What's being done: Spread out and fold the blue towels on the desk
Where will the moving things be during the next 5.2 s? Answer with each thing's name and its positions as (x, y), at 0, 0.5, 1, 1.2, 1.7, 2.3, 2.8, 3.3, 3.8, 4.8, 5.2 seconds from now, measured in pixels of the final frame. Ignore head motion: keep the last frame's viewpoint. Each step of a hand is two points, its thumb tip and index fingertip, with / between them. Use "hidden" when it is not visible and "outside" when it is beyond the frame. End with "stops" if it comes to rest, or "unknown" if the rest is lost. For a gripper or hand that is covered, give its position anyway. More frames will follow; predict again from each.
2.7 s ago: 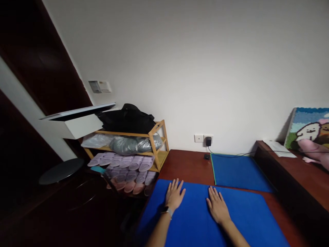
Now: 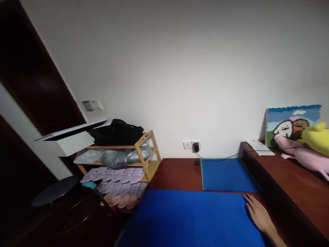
royal blue towel with white tag: (195, 220) (191, 217) (181, 234) (165, 230) (152, 232) (142, 244) outside outside hidden (176, 231) (170, 227)
right hand: (246, 205)/(244, 197) (245, 201)/(244, 203) (197, 177)/(195, 176) (166, 179)/(165, 178) (147, 196)/(146, 195) (154, 191)/(153, 188) (199, 211)/(202, 203) (216, 242)/(223, 236) outside/(249, 246) (189, 229)/(195, 213) (195, 209)/(196, 197)

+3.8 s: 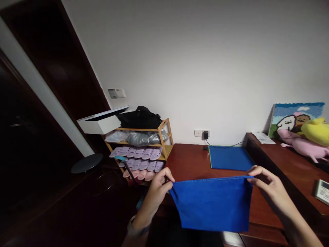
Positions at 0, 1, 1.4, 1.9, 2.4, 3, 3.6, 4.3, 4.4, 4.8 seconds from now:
royal blue towel with white tag: (215, 203) (197, 188) (194, 185) (186, 184) stops
left hand: (171, 184)/(171, 181) (192, 177)/(192, 171) (180, 178)/(180, 177) (185, 185)/(184, 177) (205, 175)/(205, 169) (183, 173)/(180, 167) (181, 172)/(178, 166) (178, 169)/(177, 163) (186, 168)/(186, 162) (195, 172)/(194, 167)
right hand: (248, 176)/(251, 178) (201, 189)/(205, 181) (205, 177)/(206, 170) (210, 176)/(213, 170) (211, 176)/(213, 170) (210, 177)/(213, 170) (208, 176)/(211, 170) (202, 173)/(206, 168) stops

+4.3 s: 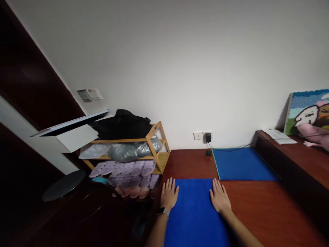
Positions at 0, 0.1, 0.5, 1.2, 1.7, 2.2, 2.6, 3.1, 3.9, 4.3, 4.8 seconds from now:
left hand: (179, 186)/(177, 177) (189, 184)/(188, 175) (201, 190)/(199, 181) (180, 188)/(175, 180) (200, 203)/(197, 191) (179, 204)/(174, 192) (188, 202)/(184, 190) (188, 222)/(186, 207) (167, 219)/(168, 207) (213, 224)/(212, 208) (174, 231)/(171, 216)
right hand: (211, 190)/(213, 180) (211, 190)/(214, 180) (212, 191)/(214, 181) (211, 199)/(214, 188) (213, 199)/(214, 188) (213, 204)/(216, 192) (216, 219)/(218, 204) (216, 221)/(218, 206) (216, 234)/(216, 216) (218, 237)/(217, 218) (217, 234)/(217, 217)

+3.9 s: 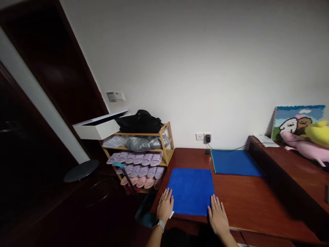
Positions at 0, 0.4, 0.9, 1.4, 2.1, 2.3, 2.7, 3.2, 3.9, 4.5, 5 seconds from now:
left hand: (171, 197)/(172, 189) (207, 201)/(207, 191) (177, 206)/(174, 195) (175, 207)/(173, 196) (207, 192)/(207, 185) (194, 193)/(193, 185) (175, 196)/(171, 187) (180, 191)/(176, 182) (176, 186)/(173, 179) (176, 187)/(173, 179) (201, 178)/(200, 172)
right hand: (208, 209)/(210, 198) (210, 211)/(210, 199) (209, 210)/(210, 199) (208, 197)/(210, 188) (208, 197)/(210, 188) (207, 197)/(210, 188) (208, 196)/(211, 188) (206, 188)/(209, 180) (206, 188)/(209, 180) (205, 178)/(208, 172) (206, 179)/(208, 173)

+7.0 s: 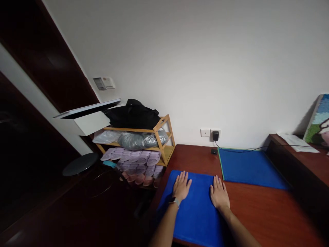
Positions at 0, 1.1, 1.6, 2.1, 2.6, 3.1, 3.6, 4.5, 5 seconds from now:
blue towel with green trim: (250, 167) (250, 167) (250, 167) (250, 167) (250, 167) (250, 167) (250, 167) (251, 170) (266, 216)
left hand: (191, 181)/(188, 173) (181, 202)/(179, 190) (199, 204)/(198, 192) (171, 209)/(170, 197) (168, 210)/(167, 197) (182, 207)/(182, 194) (174, 209)/(171, 196) (161, 210)/(161, 196) (160, 213)/(159, 199)
right hand: (211, 186)/(215, 177) (212, 205)/(215, 193) (213, 213)/(216, 199) (212, 213)/(216, 199) (213, 230)/(216, 214) (213, 231)/(214, 214) (212, 233)/(213, 216) (229, 192)/(228, 182) outside/(230, 225)

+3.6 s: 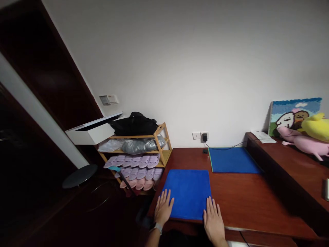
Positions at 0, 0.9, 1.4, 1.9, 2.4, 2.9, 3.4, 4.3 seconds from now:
royal blue towel with white tag: (187, 192) (187, 192) (187, 192) (187, 192) (187, 192) (187, 192) (179, 197) outside
blue towel with green trim: (232, 160) (231, 161) (236, 188) (237, 199) (242, 199) (244, 201) stops
left hand: (173, 200)/(171, 190) (163, 203)/(162, 193) (162, 204)/(160, 194) (161, 202)/(163, 195) (179, 210)/(180, 201) (155, 224)/(159, 214) (151, 217)/(155, 215) (184, 213)/(186, 206)
right hand: (204, 212)/(205, 201) (217, 181)/(217, 174) (216, 219)/(217, 204) (222, 222)/(222, 207) (269, 227)/(262, 215) (210, 227)/(202, 212) (205, 221)/(199, 219) (287, 223)/(278, 214)

